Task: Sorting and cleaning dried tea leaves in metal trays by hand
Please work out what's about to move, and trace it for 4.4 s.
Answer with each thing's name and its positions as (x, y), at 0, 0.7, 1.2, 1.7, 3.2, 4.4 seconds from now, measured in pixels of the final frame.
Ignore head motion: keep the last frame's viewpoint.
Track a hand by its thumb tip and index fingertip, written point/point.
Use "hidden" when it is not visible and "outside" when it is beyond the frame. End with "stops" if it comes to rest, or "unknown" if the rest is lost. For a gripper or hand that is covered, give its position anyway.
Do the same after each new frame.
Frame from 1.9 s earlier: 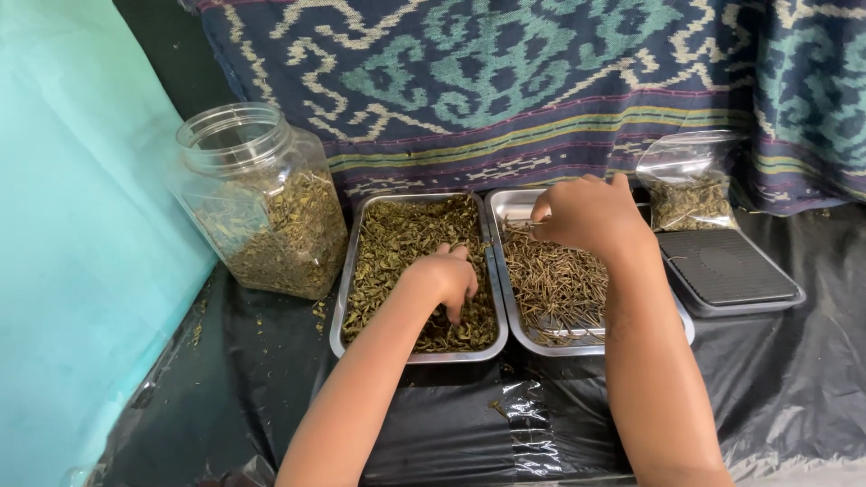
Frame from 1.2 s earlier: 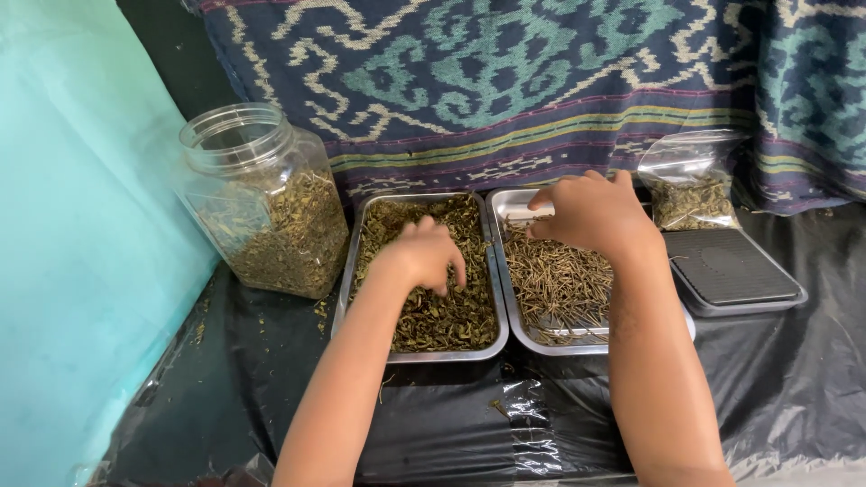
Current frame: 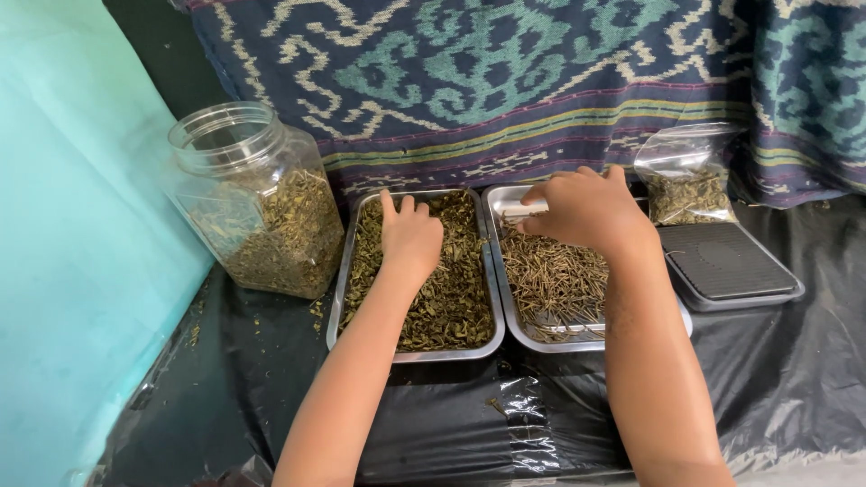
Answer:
left hand: (422, 245)/(426, 249) (493, 236)/(476, 241) (503, 229)/(486, 239) (428, 264)/(423, 259) (437, 267)/(434, 260) (454, 231)/(450, 229)
right hand: (516, 223)/(530, 208) (495, 239)/(502, 232) (505, 227)/(515, 226) (558, 220)/(538, 181) (517, 233)/(517, 208) (524, 218)/(513, 213)

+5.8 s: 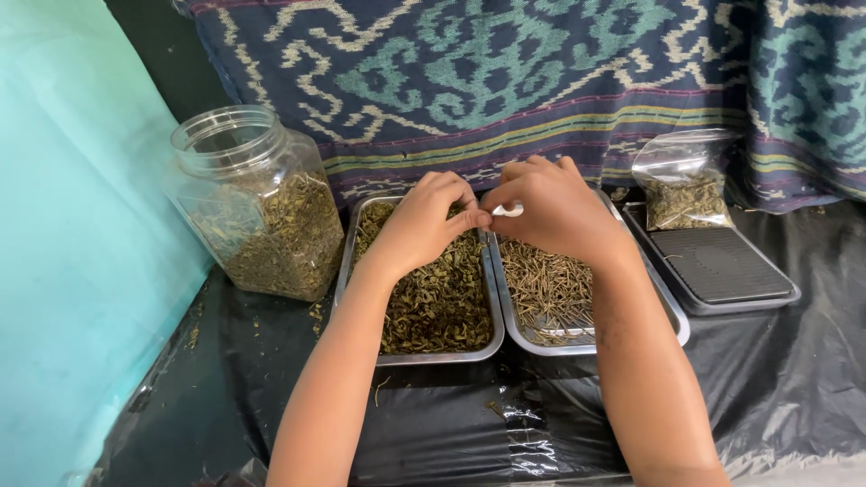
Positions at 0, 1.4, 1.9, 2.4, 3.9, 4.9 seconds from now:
left hand: (492, 212)/(467, 224) (444, 250)/(445, 254) (457, 238)/(459, 242) (469, 233)/(465, 241) (435, 255)/(424, 272) (445, 255)/(440, 256)
right hand: (487, 223)/(487, 218) (516, 223)/(520, 188) (505, 229)/(505, 197) (481, 237)/(488, 232) (512, 230)/(510, 211) (505, 234)/(502, 209)

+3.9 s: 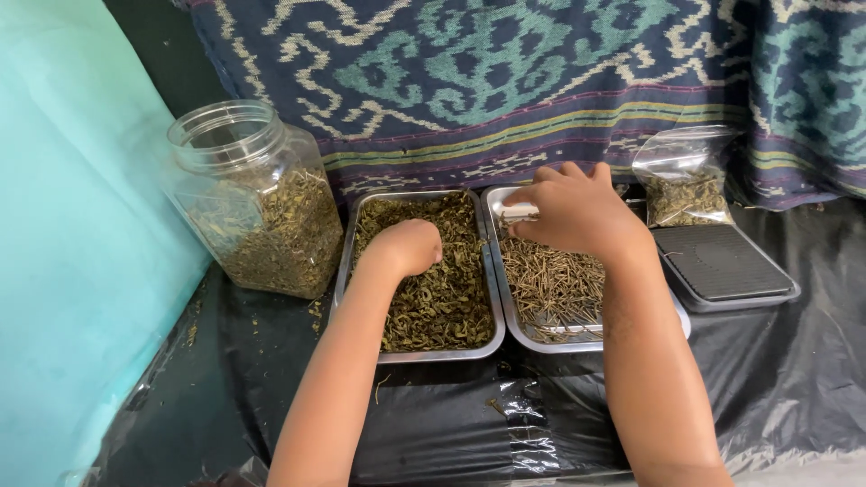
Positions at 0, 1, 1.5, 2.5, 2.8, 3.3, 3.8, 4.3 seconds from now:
left hand: (435, 253)/(424, 270) (444, 252)/(440, 253) (465, 229)/(455, 237) (437, 256)/(429, 255) (433, 248)/(465, 231) (399, 241)/(420, 239) (416, 223)/(418, 221) (418, 242)/(409, 249)
right hand: (513, 227)/(510, 208) (506, 231)/(502, 206) (491, 234)/(493, 220) (514, 225)/(515, 203) (512, 224)/(510, 202) (504, 231)/(504, 204) (503, 235)/(500, 208) (492, 241)/(491, 212)

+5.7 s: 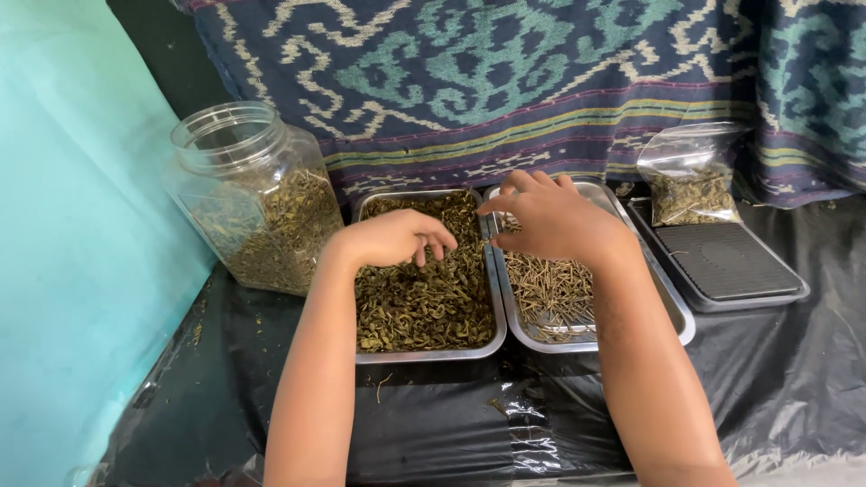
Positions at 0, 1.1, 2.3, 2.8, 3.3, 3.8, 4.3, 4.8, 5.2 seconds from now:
small dried tea stem: hidden hidden hidden hidden hidden hidden (456, 253) (489, 232) hidden
left hand: (420, 238)/(450, 248) (435, 297)/(442, 287) (480, 229)/(456, 246) (449, 272)/(434, 277) (440, 268)/(429, 278) (447, 270)/(435, 279) (455, 249)/(439, 263) (491, 232)/(472, 229) (445, 271)/(426, 273)
right hand: (489, 243)/(485, 216) (486, 251)/(481, 220) (475, 239)/(477, 233) (522, 241)/(546, 228) (509, 234)/(530, 231) (504, 237)/(527, 237) (495, 240)/(501, 235) (492, 226)/(493, 228) (542, 214)/(557, 205)

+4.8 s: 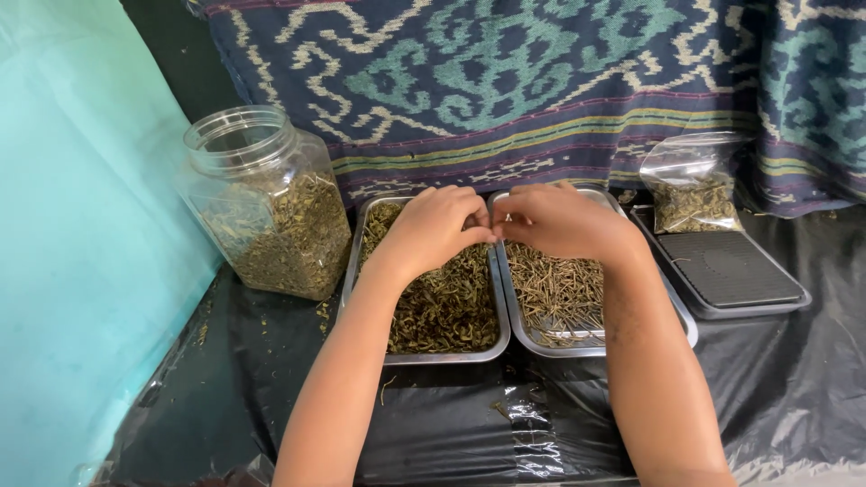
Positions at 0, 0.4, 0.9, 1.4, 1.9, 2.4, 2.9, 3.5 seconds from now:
left hand: (497, 235)/(478, 232) (450, 275)/(431, 276) (454, 276)/(439, 282) (436, 261)/(440, 265) (434, 267)/(427, 269) (433, 246)/(442, 246) (436, 239)/(434, 258) (429, 240)/(430, 258)
right hand: (499, 230)/(500, 232) (547, 219)/(562, 210) (531, 210)/(539, 208) (525, 216)/(531, 204) (520, 223)/(521, 209) (514, 226)/(513, 207) (512, 227)/(509, 206) (507, 227)/(501, 217)

